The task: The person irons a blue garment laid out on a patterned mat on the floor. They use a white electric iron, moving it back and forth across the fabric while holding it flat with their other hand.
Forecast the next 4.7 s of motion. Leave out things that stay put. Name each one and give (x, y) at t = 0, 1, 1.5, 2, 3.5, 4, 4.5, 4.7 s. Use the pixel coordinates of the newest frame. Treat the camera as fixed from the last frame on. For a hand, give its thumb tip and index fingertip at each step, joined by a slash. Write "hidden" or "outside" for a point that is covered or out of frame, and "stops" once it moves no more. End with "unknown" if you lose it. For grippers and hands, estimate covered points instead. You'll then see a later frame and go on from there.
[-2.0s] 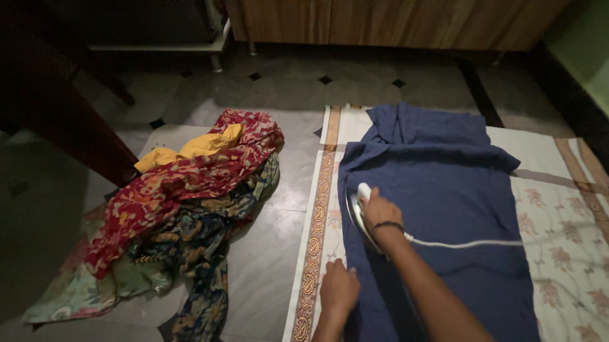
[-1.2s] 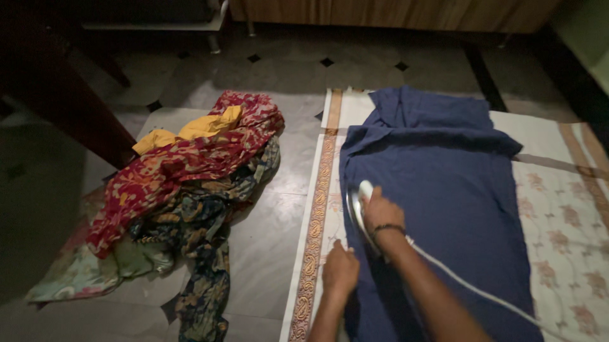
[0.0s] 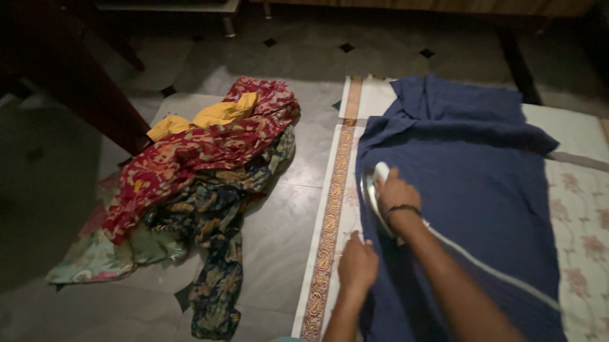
white electric iron: (381, 198) (387, 235) (380, 180) (388, 236) (391, 213) (390, 175) (409, 227) (409, 215)
left hand: (367, 240)/(354, 232) (372, 245)/(357, 235) (370, 242)/(359, 234) (372, 247)/(359, 238) (381, 251)/(368, 238) (390, 265)/(379, 239) (381, 247)/(374, 222) (381, 244)/(374, 218)
right hand: (379, 178)/(392, 180) (388, 212)/(400, 216) (380, 158)/(391, 161) (388, 214)/(400, 216) (393, 191)/(405, 195) (391, 157)/(402, 158) (409, 209)/(420, 213) (410, 198)/(421, 202)

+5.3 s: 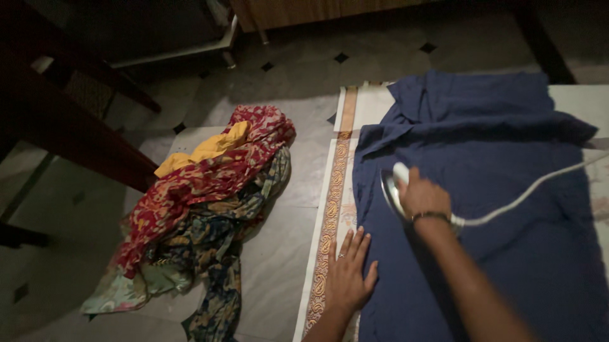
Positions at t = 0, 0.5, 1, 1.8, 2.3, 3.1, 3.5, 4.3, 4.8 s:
white electric iron: (402, 196) (431, 232) (426, 188) (447, 189) (459, 242) (469, 265) (492, 241) (464, 300) (517, 264)
left hand: (375, 263)/(367, 235) (378, 264)/(369, 236) (376, 263)/(367, 235) (376, 263)/(367, 234) (378, 261)/(369, 232) (479, 245)/(458, 235) (504, 220)/(484, 217) (474, 282)/(459, 271) (535, 247)/(515, 239)
right hand: (399, 181)/(414, 180) (428, 215)/(445, 216) (426, 171)/(439, 169) (444, 171)/(462, 172) (459, 240)/(479, 225) outside/(456, 311) (510, 333)/(515, 310) (565, 337)/outside (536, 329)/outside

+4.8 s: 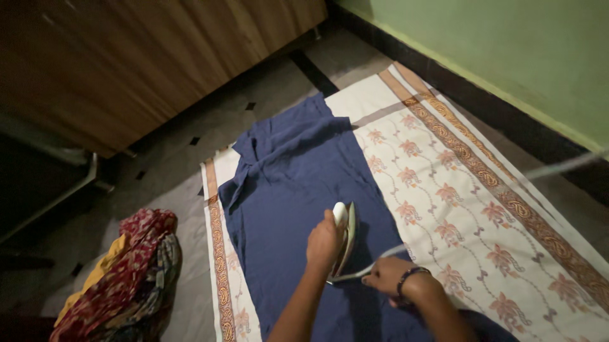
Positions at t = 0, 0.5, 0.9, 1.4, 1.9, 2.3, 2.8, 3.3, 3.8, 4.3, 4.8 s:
white electric iron: (341, 238) (337, 298) (344, 290) (333, 243) (349, 294) (349, 242) (355, 280) (363, 274) (369, 245) (366, 292) (363, 237)
left hand: (342, 220)/(332, 221) (336, 283)/(326, 280) (341, 272)/(333, 271) (333, 225)/(324, 223) (349, 273)/(337, 271) (351, 219)/(339, 222) (359, 262)/(348, 265) (369, 257)/(354, 254) (373, 223)/(360, 224) (369, 271)/(356, 273) (366, 215)/(353, 216)
right hand: (365, 279)/(380, 289) (383, 317)/(390, 306) (383, 294)/(381, 273) (396, 258)/(409, 262) (409, 273)/(422, 275) (411, 255)/(421, 261) (412, 256)/(421, 261) (406, 257)/(414, 260) (411, 252)/(418, 256) (400, 267)/(410, 269) (406, 258)/(414, 263)

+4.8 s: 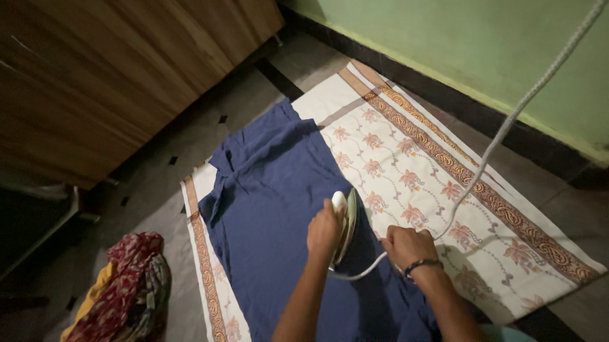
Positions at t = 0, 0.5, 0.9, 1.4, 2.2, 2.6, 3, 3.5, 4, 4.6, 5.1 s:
white electric iron: (342, 227) (357, 288) (346, 239) (345, 271) (315, 217) (317, 246) (315, 272) (301, 224) (316, 285) (298, 239) (307, 287)
left hand: (341, 206)/(331, 209) (360, 271)/(346, 268) (346, 217)/(336, 222) (345, 251)/(335, 256) (313, 195)/(304, 203) (315, 223)/(306, 232) (313, 250)/(304, 257) (297, 203)/(289, 210) (313, 261)/(303, 268) (294, 217)/(287, 225) (302, 263)/(295, 272)
right hand: (382, 240)/(390, 243) (389, 251)/(399, 247) (388, 247)/(399, 246) (388, 250)/(397, 252) (371, 240)/(380, 238) (376, 240)/(384, 237) (367, 254)/(375, 251) (368, 243)/(377, 242) (367, 253)/(375, 251) stops

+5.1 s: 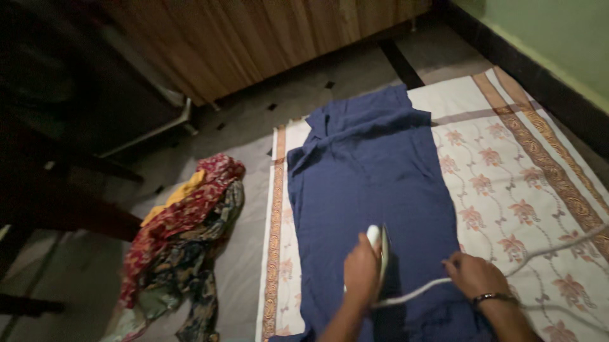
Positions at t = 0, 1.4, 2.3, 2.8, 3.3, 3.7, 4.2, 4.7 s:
white electric iron: (375, 264) (375, 278) (367, 239) (373, 268) (373, 218) (359, 267) (343, 241) (339, 244)
left hand: (379, 241)/(367, 246) (380, 260)/(368, 263) (370, 219)/(359, 224) (379, 248)/(367, 252) (375, 200)/(364, 205) (360, 246)/(352, 253) (341, 217)/(334, 226) (337, 220)/(331, 230)
right hand: (445, 263)/(452, 265) (442, 268)/(450, 269) (441, 265)/(447, 264) (437, 270)/(444, 269) (436, 266)/(443, 267) (436, 269)/(442, 268) (433, 270)/(441, 269) (429, 264)/(436, 264)

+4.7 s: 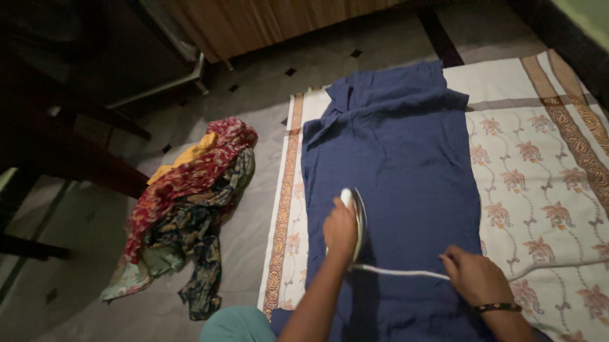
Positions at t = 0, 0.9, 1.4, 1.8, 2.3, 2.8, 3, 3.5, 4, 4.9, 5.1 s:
white electric iron: (350, 225) (344, 216) (345, 236) (347, 236) (344, 206) (348, 252) (349, 245) (349, 209) (353, 242) (356, 208) (354, 215)
left hand: (351, 201)/(343, 210) (345, 191)/(336, 200) (345, 211)/(337, 221) (348, 210)/(339, 220) (345, 183)/(336, 191) (351, 227)/(341, 234) (352, 220)/(342, 228) (351, 184)/(342, 192) (354, 217)/(345, 225) (358, 185)/(349, 193) (357, 190)/(347, 198)
right hand: (443, 258)/(450, 258) (431, 258)/(438, 258) stops

